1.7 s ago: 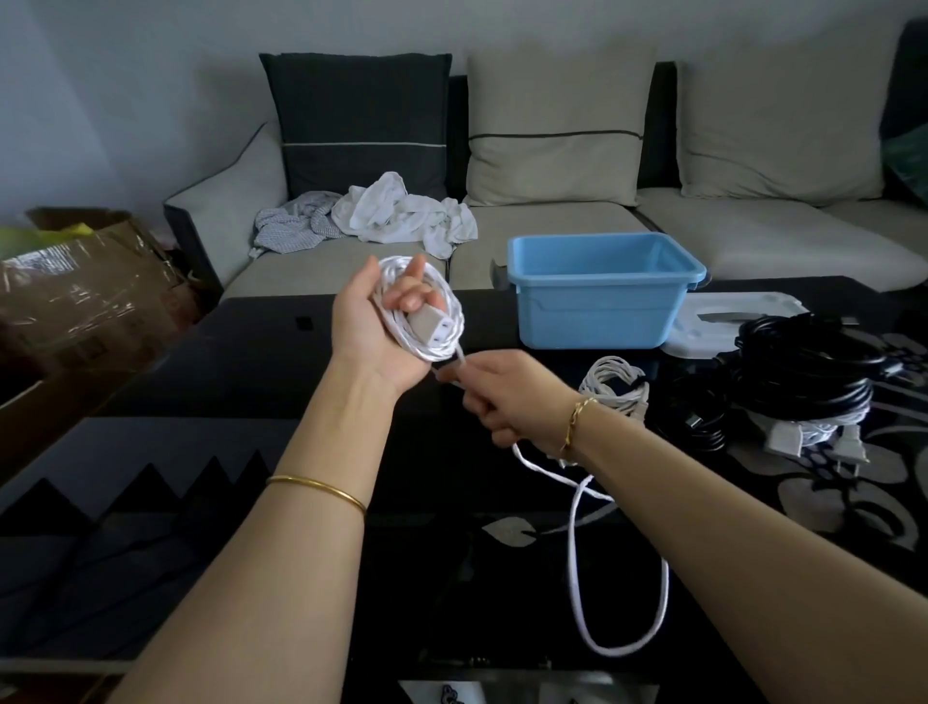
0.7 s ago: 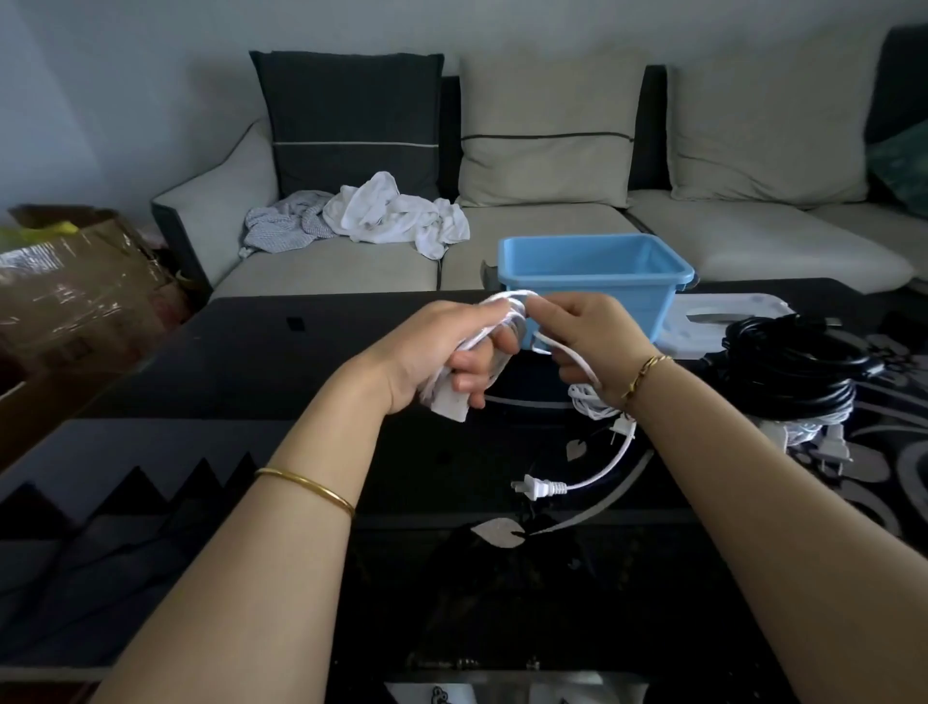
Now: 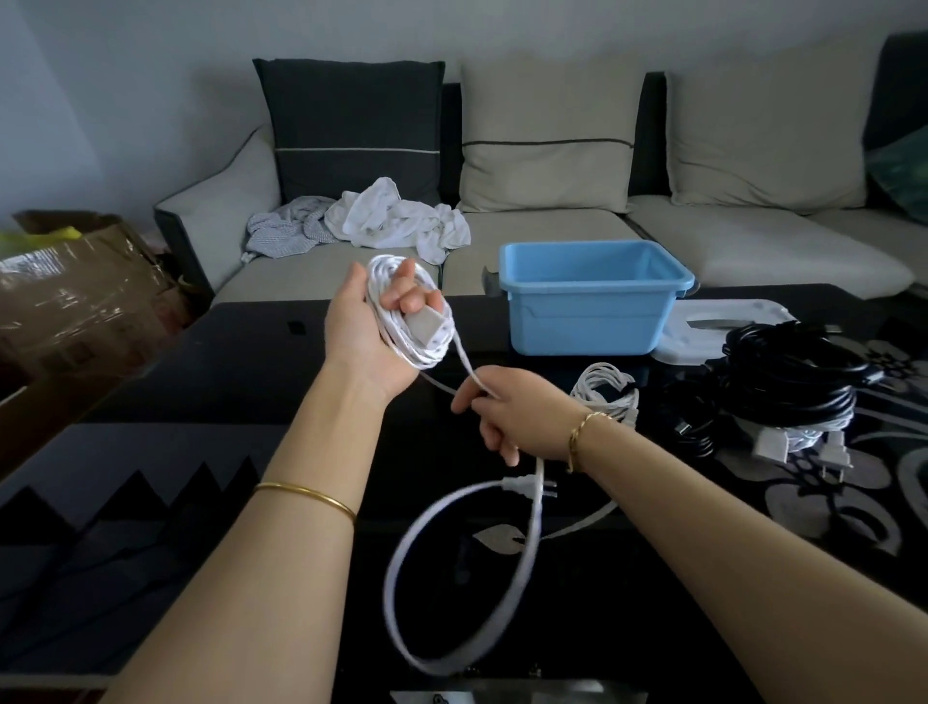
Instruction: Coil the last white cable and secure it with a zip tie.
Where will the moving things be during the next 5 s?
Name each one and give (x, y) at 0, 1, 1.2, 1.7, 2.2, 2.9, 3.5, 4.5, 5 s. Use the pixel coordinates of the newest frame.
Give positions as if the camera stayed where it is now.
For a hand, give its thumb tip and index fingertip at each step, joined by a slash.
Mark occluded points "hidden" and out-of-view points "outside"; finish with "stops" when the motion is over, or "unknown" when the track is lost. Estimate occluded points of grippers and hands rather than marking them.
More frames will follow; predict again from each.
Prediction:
long white extension cable: (412, 312) (484, 372) (497, 374) (477, 336) (417, 329) (489, 366) (479, 345) (639, 423) (773, 474)
left hand: (362, 260)/(416, 262) (516, 289)/(532, 364) (514, 282)/(537, 371) (462, 257)/(488, 298) (393, 267)/(430, 288) (519, 286)/(527, 347) (480, 268)/(481, 307) (662, 314)/(645, 347) (796, 382)/(782, 399)
right hand: (482, 399)/(458, 412) (498, 312)/(515, 305) (503, 310)/(527, 306) (530, 313)/(543, 347) (447, 418)/(467, 434) (525, 297)/(517, 296) (497, 311)/(494, 269) (643, 374)/(641, 363) (821, 424)/(805, 402)

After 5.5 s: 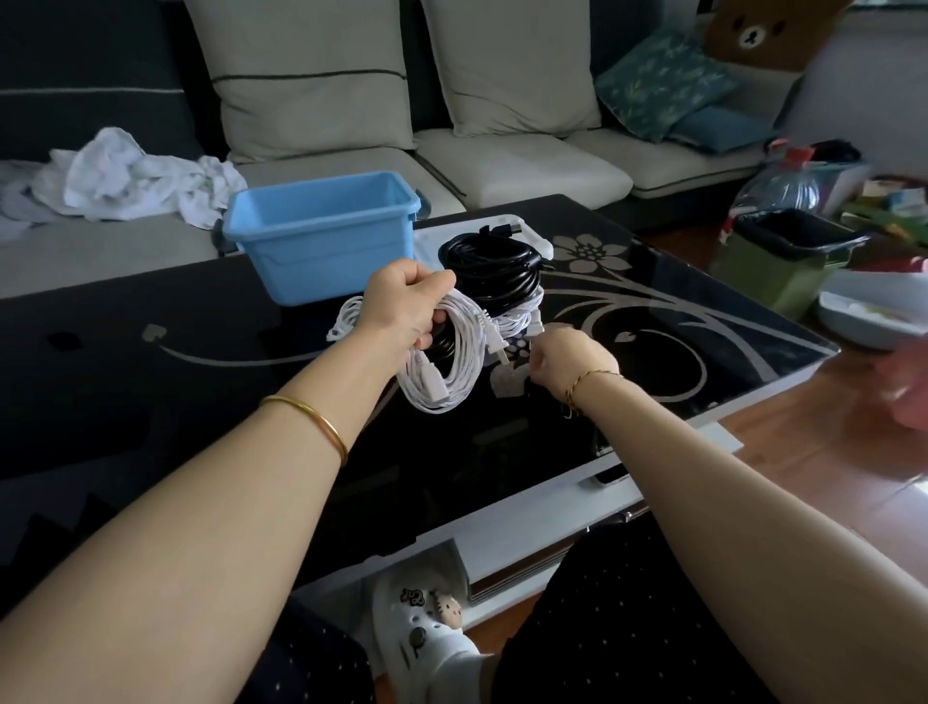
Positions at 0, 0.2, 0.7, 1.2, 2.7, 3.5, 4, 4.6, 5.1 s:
long white extension cable: (445, 351) (420, 348) (294, 352) (226, 365) (238, 356) (234, 363) (247, 367) (247, 372) (257, 360)
left hand: (450, 279)/(436, 292) (429, 270)/(410, 283) (300, 259)/(276, 284) (229, 270)/(206, 298) (251, 287)/(242, 287) (241, 294)/(229, 296) (248, 290)/(236, 295) (250, 299)/(218, 306) (229, 296)/(215, 304)
right hand: (547, 367)/(535, 363) (512, 346)/(508, 348) (308, 310)/(315, 304) (257, 320)/(249, 303) (262, 315)/(248, 310) (258, 280)/(252, 271) (265, 261)/(260, 263) (267, 264)/(252, 264) (247, 275)/(228, 272)

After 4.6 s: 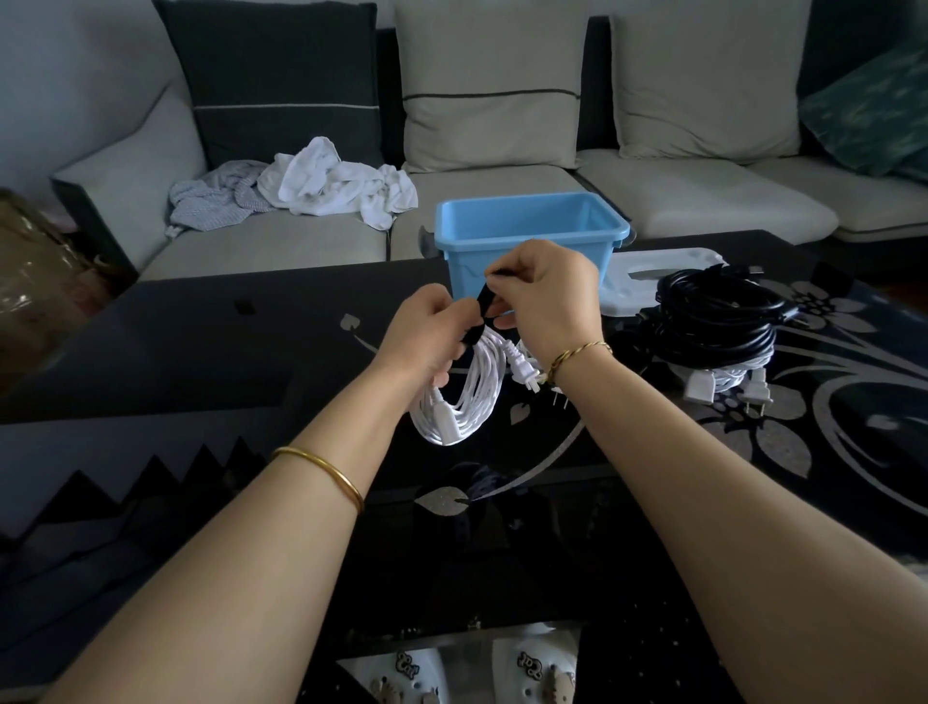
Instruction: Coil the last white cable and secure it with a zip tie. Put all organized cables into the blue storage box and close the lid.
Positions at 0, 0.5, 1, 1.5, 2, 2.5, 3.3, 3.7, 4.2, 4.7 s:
long white extension cable: (461, 385) (467, 373) (472, 363) (473, 357) (470, 362) (468, 364) (480, 363) (495, 367) (634, 332) (611, 331)
black cable tie: (481, 308) (465, 305) (459, 306) (453, 310) (466, 308) (466, 312) (479, 307) (506, 306) (653, 281) (631, 280)
blue storage box: (529, 240) (529, 240) (529, 240) (529, 240) (529, 240) (529, 240) (529, 240) (529, 240) (531, 244) (478, 279)
left hand: (474, 312)/(451, 316) (453, 306)/(443, 312) (453, 297)/(456, 306) (464, 285)/(463, 295) (467, 290)/(459, 302) (472, 291)/(454, 301) (481, 296)/(476, 281) (510, 301)/(498, 302) (509, 252)/(515, 236) (471, 263)/(492, 261)
right hand: (499, 280)/(492, 279) (482, 289)/(476, 286) (470, 299)/(460, 292) (467, 315)/(456, 306) (472, 296)/(465, 290) (464, 309)/(474, 298) (470, 319)/(486, 285) (489, 314)/(493, 315) (634, 293)/(653, 302) (613, 289)/(629, 298)

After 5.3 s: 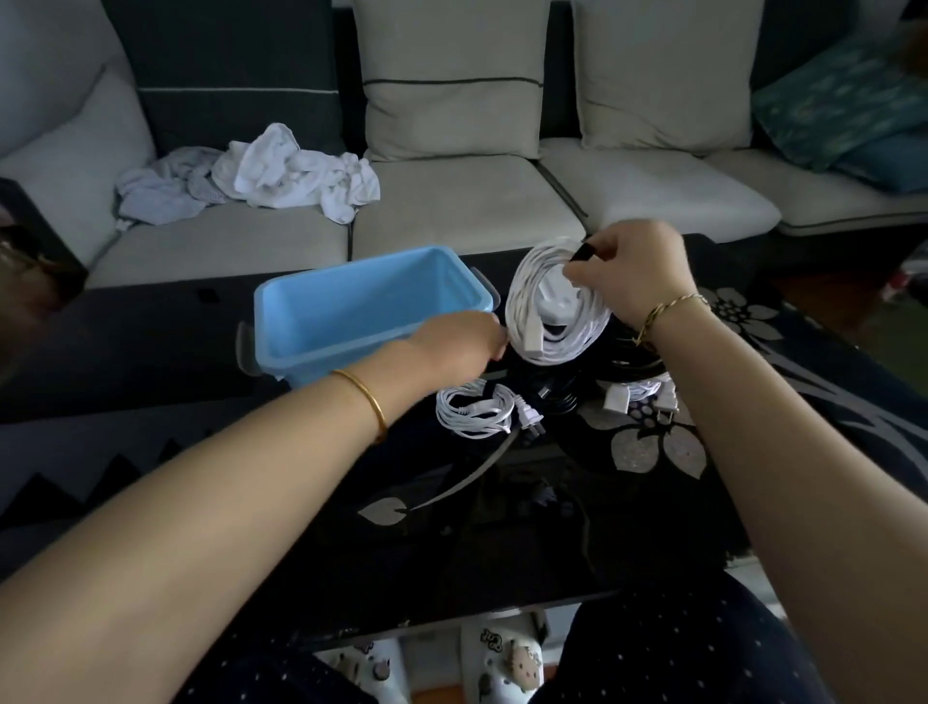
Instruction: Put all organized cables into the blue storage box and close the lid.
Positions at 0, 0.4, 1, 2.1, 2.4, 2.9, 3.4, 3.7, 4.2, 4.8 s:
long white extension cable: (558, 302) (546, 285) (520, 295) (511, 306) (502, 262) (427, 251) (432, 350) (432, 339) stops
black cable tie: (583, 254) (572, 241) (545, 249) (531, 263) (536, 221) (428, 205) (428, 296) (428, 338) stops
small white cable coil: (477, 408) (487, 413) (466, 432) (470, 436) (470, 415) (323, 295) (373, 359) (365, 354) hidden hidden
left hand: (473, 346)/(487, 356) (485, 383)/(495, 378) (453, 400)/(470, 401) (466, 411)/(471, 405) (469, 387)/(471, 377) (312, 274)/(305, 266) (345, 368)/(330, 370) (361, 312)/(353, 326) (552, 314)/(549, 317) (527, 370)/(517, 378)
right hand: (571, 263)/(589, 266) (555, 246)/(567, 248) (527, 255)/(542, 257) (516, 269)/(528, 271) (521, 223)/(534, 224) (427, 214)/(436, 215) (425, 338)/(432, 330) (428, 289)/(435, 296) (629, 309)/(609, 276) (635, 305)/(636, 296)

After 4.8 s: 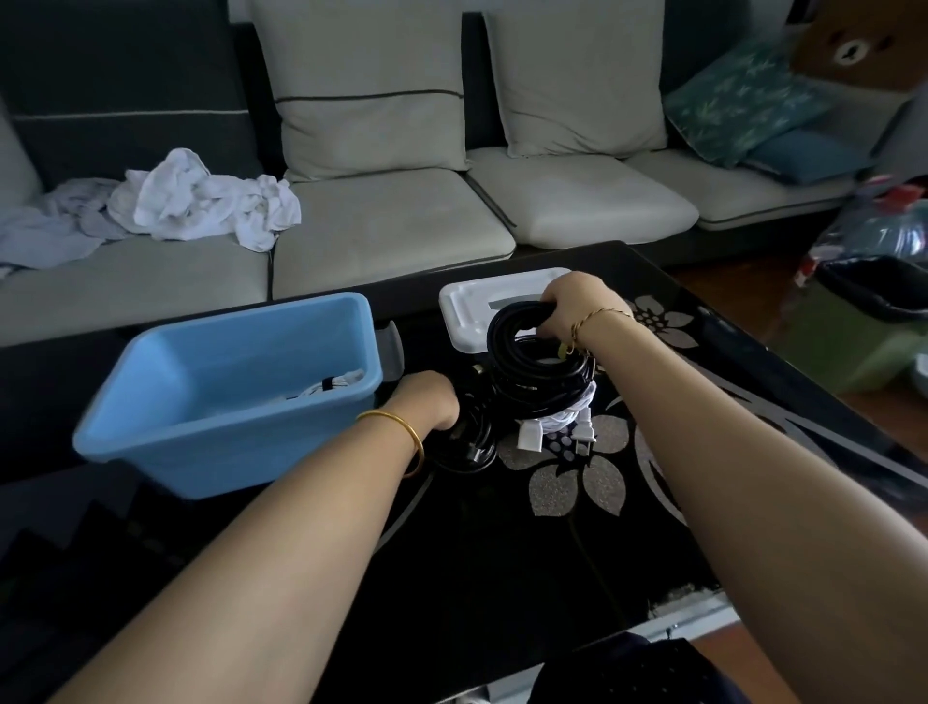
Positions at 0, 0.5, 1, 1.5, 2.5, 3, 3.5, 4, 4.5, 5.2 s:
small black cable coil: (463, 434) (473, 405) (195, 354) (233, 406) (222, 404) (222, 404) (222, 404) hidden hidden hidden
thick black cable coil: (532, 338) (486, 270) (292, 316) (304, 384) (319, 377) stops
black cable coil with yellow tie: (542, 388) (542, 388) (542, 388) (542, 388) (530, 376) (539, 375) (318, 299) (214, 388) stops
thick white cable coil: (560, 415) (560, 415) (560, 415) (560, 415) (560, 415) (560, 415) (560, 415) (560, 415) (560, 415) (538, 376)
thin white cable coil with plugs: hidden hidden hidden hidden hidden hidden hidden (541, 387) (541, 387) (559, 370)
left hand: (436, 412)/(430, 421) (453, 393)/(452, 387) (179, 336)/(172, 315) (220, 403)/(225, 377) (499, 343)/(489, 342) (528, 340)/(527, 340) (317, 270)/(309, 264) (183, 337)/(161, 352) (400, 291)/(419, 287) (515, 347)/(521, 365)
right hand: (542, 333)/(543, 322) (508, 244)/(515, 242) (329, 279)/(326, 275) (320, 351)/(325, 350) (549, 330)/(571, 334) (545, 323)/(540, 312) (344, 261)/(382, 217) (256, 367)/(290, 367) (502, 294)/(495, 282) (559, 375)/(567, 370)

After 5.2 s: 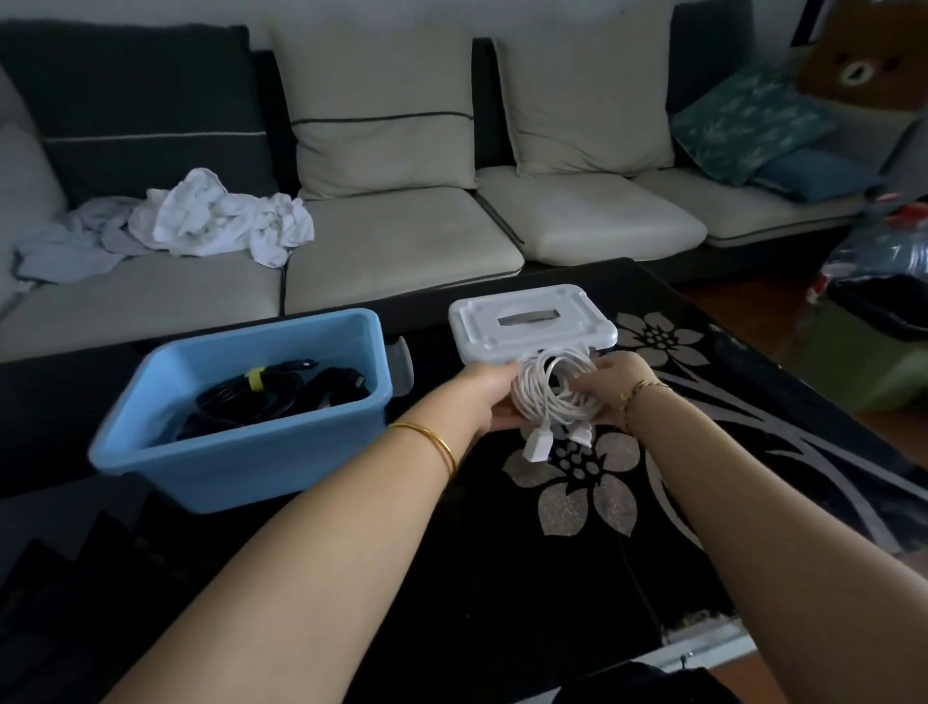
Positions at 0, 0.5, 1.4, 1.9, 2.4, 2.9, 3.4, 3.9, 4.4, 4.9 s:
thick white cable coil: (548, 392) (330, 282) (182, 392) (193, 397) (193, 397) (193, 397) (222, 393) (243, 396) (243, 396) hidden
thin white cable coil with plugs: (568, 386) (388, 282) (309, 353) (300, 336) (313, 333) (335, 361) (319, 368) stops
white box lid: (531, 321) (531, 321) (531, 321) (531, 321) (531, 321) (531, 321) (531, 321) (531, 321) (530, 325) (505, 304)
left hand: (525, 363)/(530, 381) (359, 248)/(356, 273) (211, 355)/(207, 378) (270, 318)/(261, 351) (288, 331)/(284, 336) (304, 357)/(295, 369) (234, 347)/(234, 332) (238, 286)/(236, 286) (298, 275)/(307, 279) (337, 274)/(344, 288)
right hand: (569, 391)/(576, 386) (400, 289)/(407, 285) (338, 341)/(345, 353) (324, 334)/(319, 343) (333, 316)/(336, 329) (346, 336)/(360, 329) (297, 351)/(316, 340) (436, 317)/(431, 309) (462, 362)/(483, 339) (448, 294)/(471, 287)

